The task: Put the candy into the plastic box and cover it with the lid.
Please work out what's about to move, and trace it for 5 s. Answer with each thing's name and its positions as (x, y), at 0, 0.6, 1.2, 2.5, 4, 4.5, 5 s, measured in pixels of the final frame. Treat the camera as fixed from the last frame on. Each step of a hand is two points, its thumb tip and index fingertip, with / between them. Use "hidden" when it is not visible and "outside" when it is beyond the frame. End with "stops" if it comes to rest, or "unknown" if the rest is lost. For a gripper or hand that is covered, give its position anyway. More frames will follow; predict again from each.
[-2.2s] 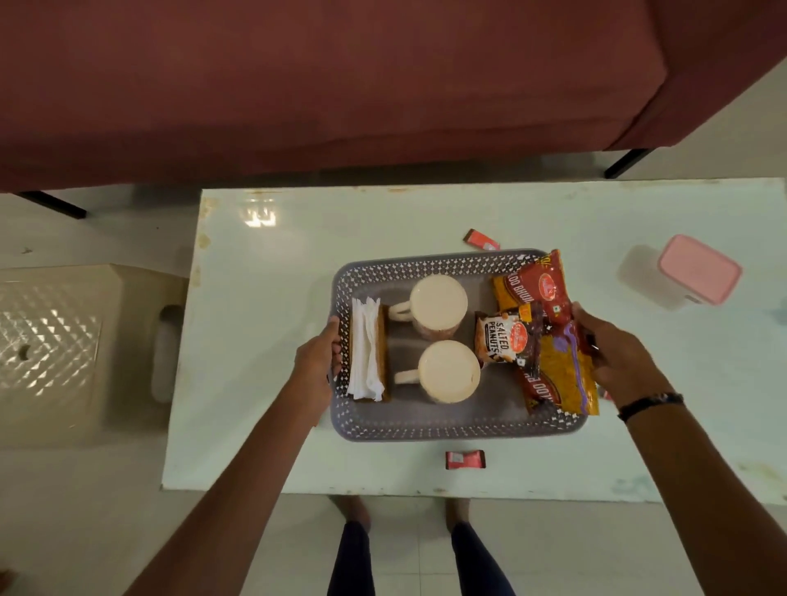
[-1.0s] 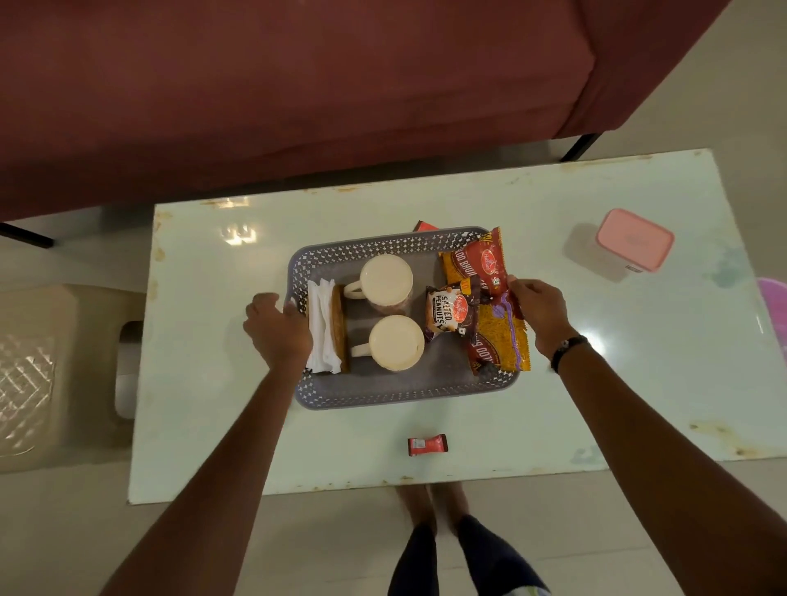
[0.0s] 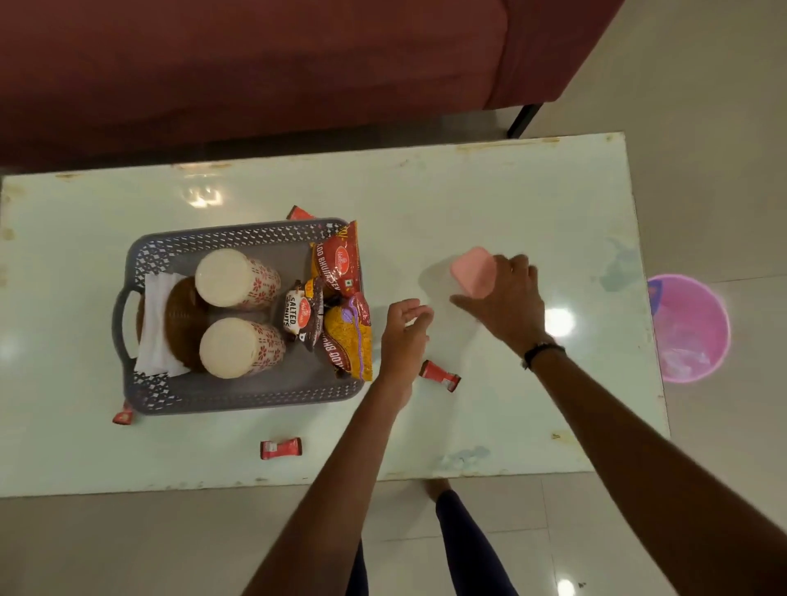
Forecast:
pink plastic lid: (478, 272) (478, 312) (490, 295) (525, 287) stops
clear plastic box: (476, 284) (453, 317) (434, 303) (434, 294) stops
red wrapped candy: (440, 375) (440, 375) (440, 375) (436, 374) (453, 297) hidden hidden
left hand: (432, 312)/(425, 303) (424, 281)/(462, 298) (424, 284)/(405, 280) (355, 436)/(362, 426) (439, 328)/(431, 313) (327, 253)/(323, 245) (184, 238)/(183, 229)
right hand: (453, 300)/(496, 265) (440, 306)/(463, 306) (469, 287)/(468, 285) (430, 380)/(433, 364) (454, 300)/(453, 297) (367, 216)/(369, 212) (290, 212)/(311, 200)

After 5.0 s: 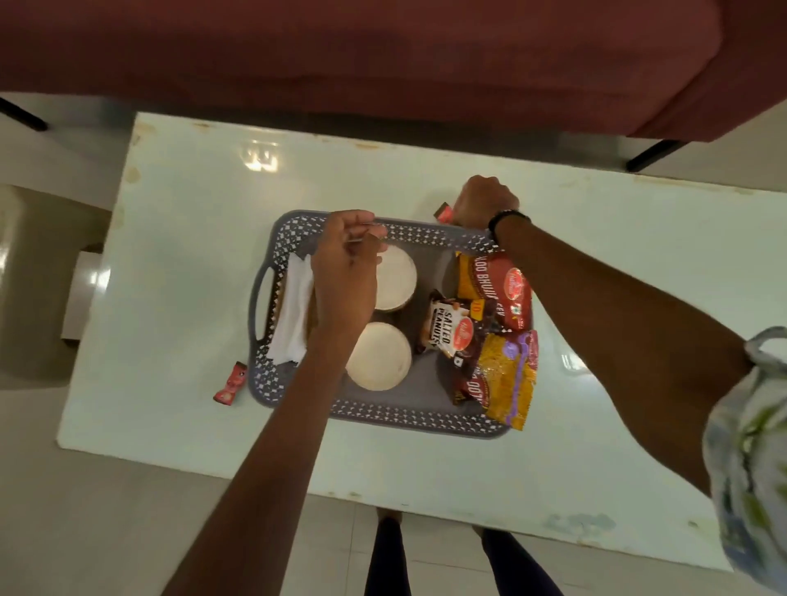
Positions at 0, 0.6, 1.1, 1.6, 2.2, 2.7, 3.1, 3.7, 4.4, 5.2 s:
pink plastic lid: (683, 349) (683, 349) (683, 349) (683, 349) (683, 349) (679, 340) (625, 326) (608, 326) (602, 329) (566, 339)
clear plastic box: (599, 340) (599, 340) (599, 340) (599, 340) (599, 340) (622, 338) (609, 333) (609, 335) (605, 336) (573, 349)
red wrapped candy: (448, 215) (241, 272) (268, 337) (607, 368) hidden hidden hidden hidden hidden hidden
red wrapped candy: (231, 383) (238, 375) (233, 358) (539, 373) hidden hidden hidden hidden hidden hidden
left hand: (376, 230)/(370, 218) (221, 365)/(216, 357) (219, 345)/(220, 343) (556, 364)/(546, 366) (651, 336)/(642, 340) (600, 354)/(584, 312) (597, 357)/(578, 312) (597, 333)/(583, 313) (596, 329)/(586, 308) (616, 421)/(599, 370)
right hand: (446, 214)/(466, 204) (232, 287)/(244, 279) (257, 349)/(268, 338) (595, 355)/(605, 361) (709, 388)/(724, 376) (669, 356)/(715, 340) (623, 351)/(651, 312) (608, 347)/(638, 316) (602, 346)/(633, 314) (605, 365)/(615, 327)

